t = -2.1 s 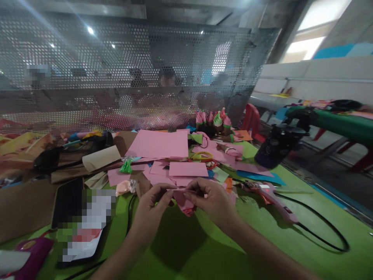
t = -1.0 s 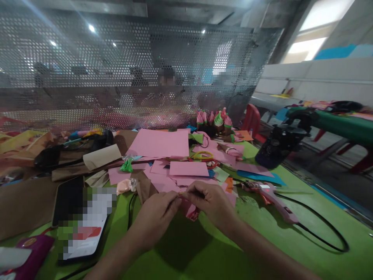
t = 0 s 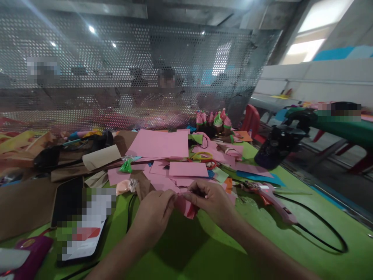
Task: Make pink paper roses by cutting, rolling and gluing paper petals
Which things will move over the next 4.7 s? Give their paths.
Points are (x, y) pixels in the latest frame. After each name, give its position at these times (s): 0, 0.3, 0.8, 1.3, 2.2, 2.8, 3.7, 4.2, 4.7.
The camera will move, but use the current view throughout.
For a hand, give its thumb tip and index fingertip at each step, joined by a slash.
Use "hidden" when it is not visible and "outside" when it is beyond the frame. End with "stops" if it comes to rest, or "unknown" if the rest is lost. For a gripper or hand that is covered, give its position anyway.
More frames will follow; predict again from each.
pink paper rose on a stick: (181, 198) (177, 195) (175, 195) (173, 197) (181, 199) (175, 191) (177, 200) stops
left hand: (175, 196)/(174, 206) (167, 185)/(167, 202) (171, 195)/(173, 200) (169, 194)/(171, 200) (177, 200)/(179, 205) (169, 192)/(170, 202) (179, 198)/(179, 208) (179, 196)/(183, 204) (179, 198)/(182, 208)
right hand: (183, 192)/(190, 199) (185, 188)/(192, 196) (183, 189)/(190, 195) (183, 190)/(190, 195) (180, 194)/(187, 199) (185, 186)/(180, 178) (179, 200)/(186, 197) (184, 193)/(184, 197) (176, 206)/(184, 203)

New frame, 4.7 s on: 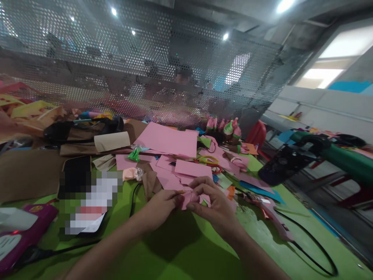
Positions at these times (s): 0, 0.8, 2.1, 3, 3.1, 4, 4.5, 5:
pink hot glue gun: (270, 212) (270, 212) (270, 212) (270, 212) (270, 212) (306, 205) (228, 169) (191, 175)
pink paper rose on a stick: (186, 198) (186, 193) (166, 176) (181, 202) (181, 203) (171, 193) (167, 186) (164, 182)
pink paper petal: hidden (194, 206) (193, 199) (175, 213) stops
left hand: (186, 196)/(187, 205) (183, 192)/(182, 201) (162, 167)/(157, 167) (183, 196)/(176, 200) (182, 197)/(174, 202) (171, 189)/(164, 200) (165, 181)/(158, 192) (160, 180)/(152, 188)
right hand: (187, 202)/(193, 201) (191, 191)/(194, 194) (192, 191)/(192, 194) (185, 199)/(189, 209) (197, 199)/(195, 205) (297, 224)/(293, 220) (223, 181)/(214, 181) (190, 186)/(185, 187)

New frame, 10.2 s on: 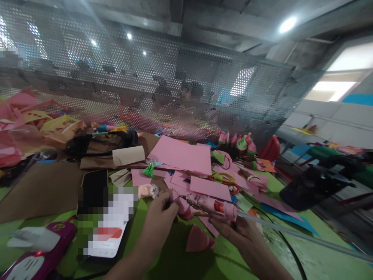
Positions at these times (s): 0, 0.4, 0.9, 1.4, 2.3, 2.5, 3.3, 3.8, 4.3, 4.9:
pink hot glue gun: (214, 206) (215, 206) (216, 205) (217, 205) (218, 203) (219, 204) (220, 202) stops
pink paper rose on a stick: (184, 208) (183, 208) (182, 206) (182, 205) (182, 203) (183, 204) (182, 201) (180, 198) (182, 201) (180, 198)
left hand: (178, 202)/(173, 210) (178, 201)/(173, 210) (176, 199)/(172, 208) (177, 199)/(173, 208) (176, 195)/(172, 204) (177, 196)/(175, 205) (177, 194)/(174, 203) stops
right hand: (211, 216)/(202, 207) (211, 215)/(202, 209) (212, 215)/(207, 212) (212, 216)/(210, 218) (214, 213)/(217, 226) (215, 213)/(212, 219) (215, 213)/(218, 224) (217, 212)/(218, 221) (216, 213)/(216, 223) (217, 211)/(215, 218)

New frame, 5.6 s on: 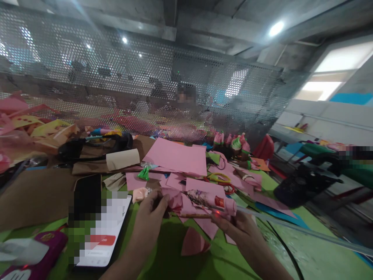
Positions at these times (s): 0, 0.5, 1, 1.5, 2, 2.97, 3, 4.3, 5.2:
pink hot glue gun: (214, 201) (253, 202) (288, 242) (294, 250) stops
pink paper rose on a stick: (174, 200) (170, 197) (174, 202) (174, 202) (177, 202) (178, 201) (178, 201) (180, 208) (183, 209)
pink paper petal: (194, 243) (194, 243) (194, 243) (194, 243) (196, 259) (208, 221) (207, 220) (189, 215) (191, 220)
left hand: (171, 194)/(167, 206) (169, 195)/(165, 200) (172, 200)/(167, 203) (171, 199)/(168, 202) (173, 196)/(170, 204) (175, 197)/(170, 205) (176, 197)/(171, 205) (178, 207)/(179, 212) (176, 206)/(177, 205)
right hand: (210, 213)/(208, 220) (248, 208)/(251, 222) (292, 243)/(293, 258) (214, 233)/(206, 231) (204, 247)/(196, 236) (209, 208)/(211, 209) (209, 206)/(211, 206) (193, 205)/(196, 208) (195, 206)/(198, 211)

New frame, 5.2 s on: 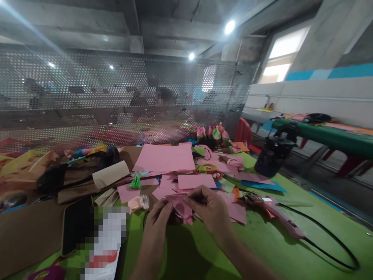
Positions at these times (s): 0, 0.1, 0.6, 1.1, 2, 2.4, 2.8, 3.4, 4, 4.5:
left hand: (170, 203)/(171, 202) (175, 201)/(175, 206) (176, 200)/(176, 201) (177, 201)/(178, 203) (173, 199)/(173, 200) (172, 200)/(172, 201) (173, 199)/(172, 200) (172, 200)/(171, 201) (172, 199)/(171, 200) (175, 202)/(174, 202)
right hand: (186, 197)/(190, 201) (185, 198)/(189, 201) (186, 198)/(193, 194) (183, 197)/(186, 202) (184, 198)/(186, 203) (184, 199)/(186, 205) (184, 199)/(187, 205) (185, 199)/(190, 206) (185, 199)/(191, 205) (185, 201)/(187, 205)

